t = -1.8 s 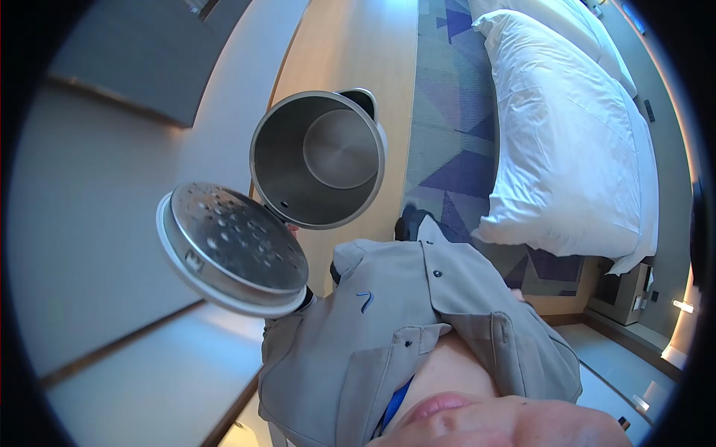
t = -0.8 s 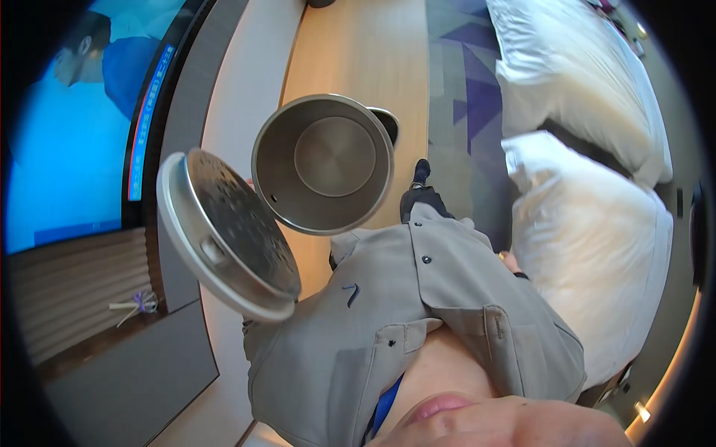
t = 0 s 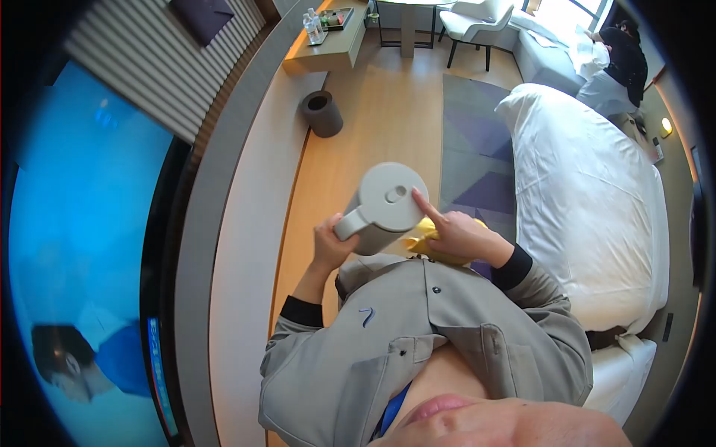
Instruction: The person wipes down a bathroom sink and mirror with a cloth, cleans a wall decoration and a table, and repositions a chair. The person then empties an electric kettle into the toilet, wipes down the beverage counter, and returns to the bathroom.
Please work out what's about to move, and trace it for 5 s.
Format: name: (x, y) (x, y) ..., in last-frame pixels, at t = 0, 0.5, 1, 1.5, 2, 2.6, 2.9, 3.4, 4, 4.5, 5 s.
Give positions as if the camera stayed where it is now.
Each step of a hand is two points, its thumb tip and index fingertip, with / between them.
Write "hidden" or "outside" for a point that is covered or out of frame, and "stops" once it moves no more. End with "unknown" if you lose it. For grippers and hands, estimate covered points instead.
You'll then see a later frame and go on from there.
white electric kettle: (385, 209) (386, 49) (367, 1) outside (331, 12) stops
yellow cleaning cloth: (427, 239) (419, 64) (387, 24) (358, 4) (350, 11) outside outside outside outside outside (388, 12)
left hand: (356, 229)/(351, 225) (385, 49)/(381, 51) (390, 2)/outside outside outside (345, 0)/(337, 0) outside (341, 1)/outside stops
right hand: (433, 238)/(418, 186) (417, 70)/(415, 51) (387, 13)/(386, 11) outside (337, 9)/(337, 13) outside outside outside outside (346, 1)/(342, 0) (384, 12)/(384, 13)

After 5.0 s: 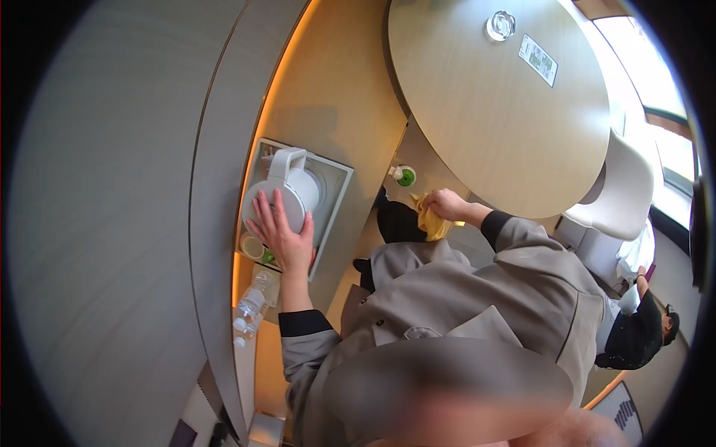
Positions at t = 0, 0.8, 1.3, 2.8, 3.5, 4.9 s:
yellow cleaning cloth: (433, 218) (374, 307) (385, 330) (345, 422) outside outside
left hand: (304, 214)/(277, 190) (352, 320)/(338, 309) (385, 339)/(377, 330) (346, 426)/(342, 422) (353, 443)/(354, 441) outside
right hand: (427, 197)/(424, 202) (380, 303)/(366, 303) (412, 173)/(417, 169) (341, 424)/(337, 421) outside outside

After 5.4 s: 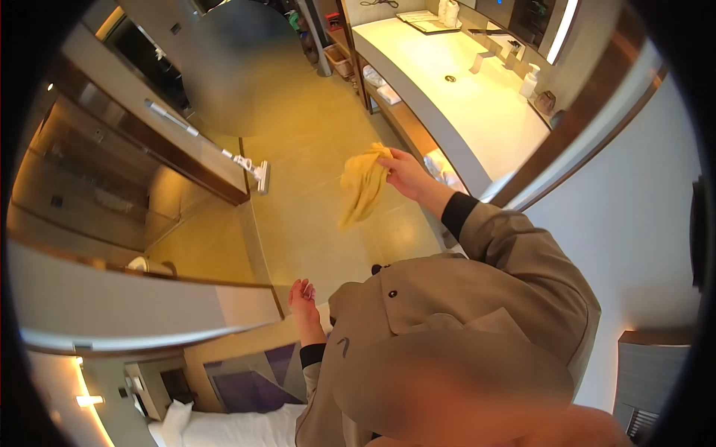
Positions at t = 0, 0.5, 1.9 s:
yellow cleaning cloth: (365, 181) (386, 67) (399, 45)
left hand: (298, 282)/(299, 278) (265, 170)/(267, 170) (281, 106)/(283, 107)
right hand: (380, 158)/(372, 150) (407, 49)/(407, 49) (392, 43)/(395, 44)

